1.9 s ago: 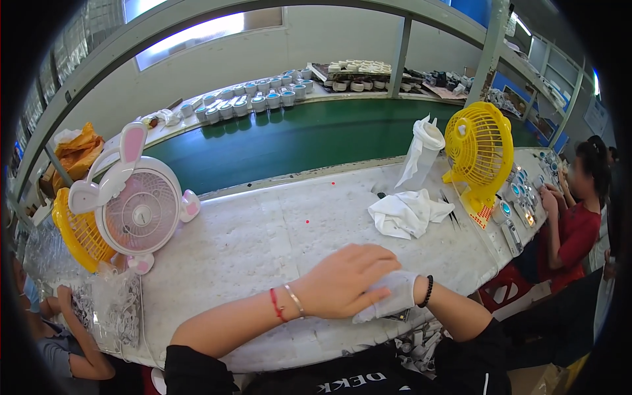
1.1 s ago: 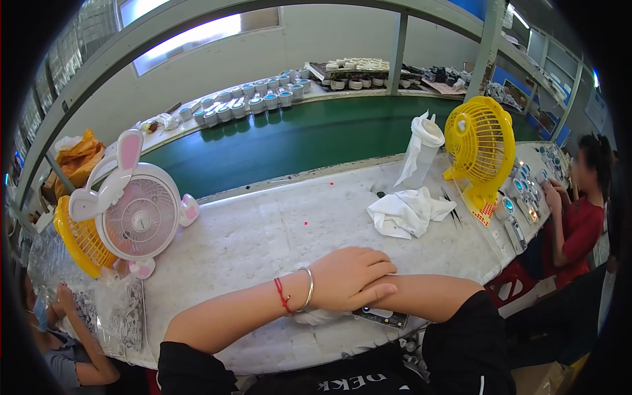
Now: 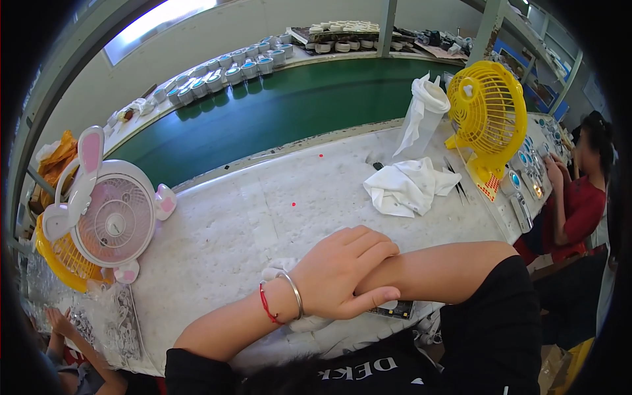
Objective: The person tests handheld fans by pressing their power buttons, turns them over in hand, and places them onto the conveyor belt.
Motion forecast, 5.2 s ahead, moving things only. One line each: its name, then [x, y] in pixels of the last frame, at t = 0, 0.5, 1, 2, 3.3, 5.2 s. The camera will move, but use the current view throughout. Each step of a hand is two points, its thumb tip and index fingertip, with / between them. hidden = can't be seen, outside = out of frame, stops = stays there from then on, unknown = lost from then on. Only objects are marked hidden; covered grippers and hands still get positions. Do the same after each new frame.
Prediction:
handheld fan with blue center: [385, 310] [385, 310] [385, 310] [347, 310] [548, 346] [584, 269]
left hand: [393, 291]/[391, 254] [386, 272]/[391, 249] [381, 265]/[389, 250] [300, 276]/[300, 253] [292, 287]/[293, 273] [311, 239]/[315, 225]
right hand: [282, 272]/[284, 265] [280, 271]/[279, 263] [283, 266]/[280, 258] [346, 306]/[347, 263] [515, 270]/[522, 259] [539, 261]/[560, 260]

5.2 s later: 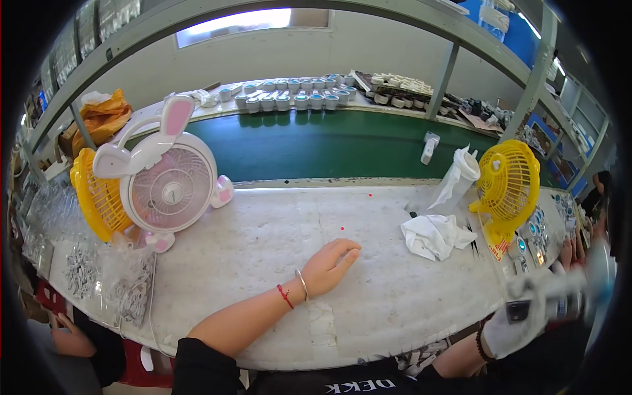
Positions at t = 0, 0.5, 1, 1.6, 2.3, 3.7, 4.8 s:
handheld fan with blue center: [565, 294] [566, 268] [481, 316] [416, 359] [521, 286] [345, 249] [343, 257]
left hand: [351, 257]/[355, 248] [354, 262]/[357, 261] [353, 264]/[358, 263] [352, 260]/[356, 262] [352, 266]/[356, 255] [341, 244]/[330, 208] [339, 239]/[329, 215]
right hand: [529, 292]/[545, 290] [526, 290]/[535, 282] [446, 348]/[450, 346] [391, 383]/[397, 370] [473, 296]/[479, 294] [347, 284]/[347, 262] [351, 285]/[348, 269]

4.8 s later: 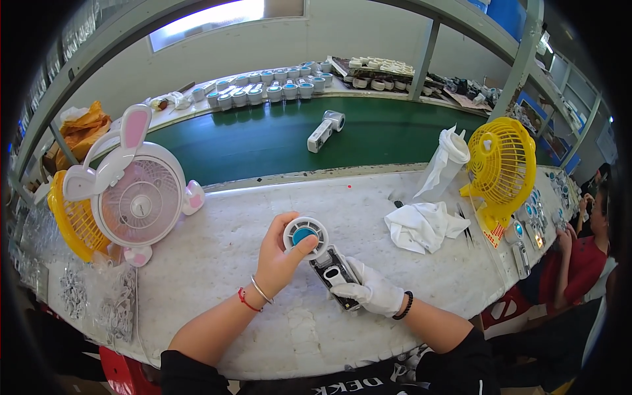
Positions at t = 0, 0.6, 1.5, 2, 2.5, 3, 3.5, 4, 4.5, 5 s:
handheld fan with blue center: [322, 260] [329, 253] [375, 210] [391, 203] [402, 201] [400, 202] [400, 202] [397, 203] [395, 205] [391, 206]
handheld fan with blue center: [325, 131] [325, 131] [297, 136] [275, 250] [254, 245] [249, 256] stops
left hand: [315, 240]/[304, 214] [284, 184]/[308, 196] [273, 143]/[274, 156] [240, 265]/[256, 271] [255, 282]/[262, 263] [264, 296]/[262, 269] stops
right hand: [332, 290]/[329, 271] [338, 283]/[332, 268] [380, 224]/[372, 230] [389, 228]/[382, 212] [395, 228]/[391, 210] [393, 229]/[390, 214] [393, 228]/[390, 214] [390, 228]/[389, 215] stops

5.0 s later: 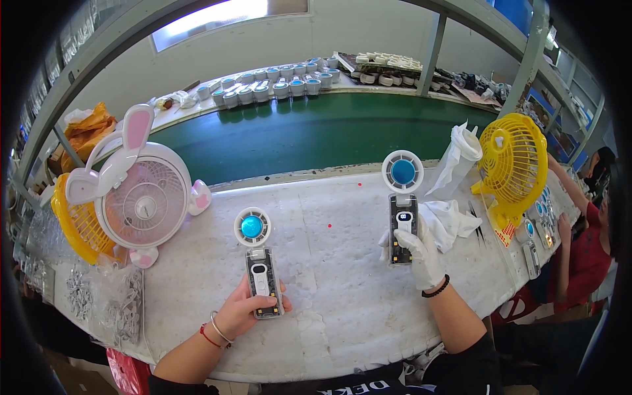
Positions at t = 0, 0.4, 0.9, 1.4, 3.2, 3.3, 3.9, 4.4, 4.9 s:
handheld fan with blue center: [403, 205] [398, 209] [398, 212] [395, 213] stops
right hand: [400, 229]/[396, 216] [387, 237]/[392, 221] stops

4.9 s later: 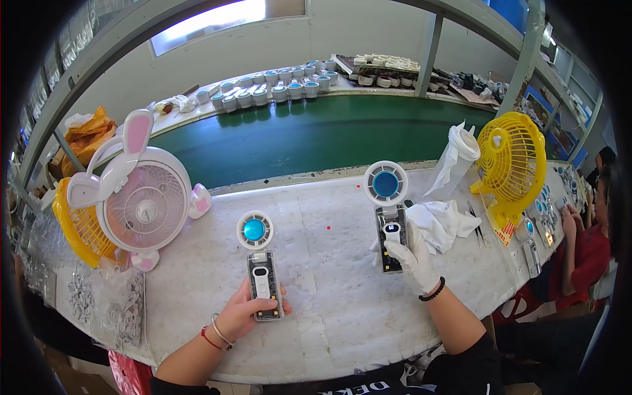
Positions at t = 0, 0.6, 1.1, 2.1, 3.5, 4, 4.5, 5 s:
handheld fan with blue center: [390, 214] [386, 214] [386, 216] [527, 254] [398, 244] stops
handheld fan with blue center: [261, 265] [261, 265] [261, 266] [231, 295] [261, 336] [238, 317] [245, 332] [283, 308]
right hand: [386, 241]/[387, 225] [381, 242]/[385, 222] [374, 249]/[385, 224] [477, 273]/[493, 264] [337, 283]/[324, 255] [336, 318]/[330, 258] [334, 302]/[336, 244] [347, 246]/[330, 256]

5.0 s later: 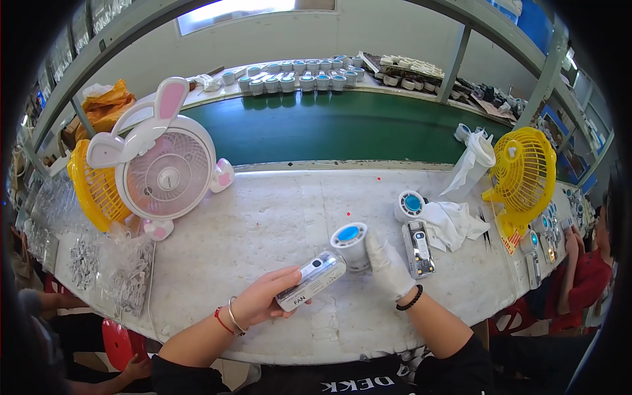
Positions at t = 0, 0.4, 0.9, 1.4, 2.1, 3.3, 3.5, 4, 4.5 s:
handheld fan with blue center: [416, 234] [417, 234] [411, 207] [540, 359] [324, 255] [333, 259] [334, 257] [341, 253] [350, 252]
handheld fan with blue center: [326, 269] [297, 172] [268, 132] [226, 130] stops
left hand: [295, 269]/[312, 282] [272, 177]/[282, 187] [270, 153]/[259, 141] [289, 273]/[293, 252] [344, 296]/[330, 251] [339, 306]/[331, 250] [340, 303]/[332, 248] [307, 268]/[318, 233] [321, 269]/[324, 260]
right hand: [365, 232]/[346, 241] [414, 226]/[439, 197] [411, 230]/[432, 188] [531, 296]/[542, 285] [329, 285]/[329, 237] [329, 298]/[340, 249] [329, 296]/[339, 249] [354, 270]/[366, 215] [379, 242]/[376, 209]

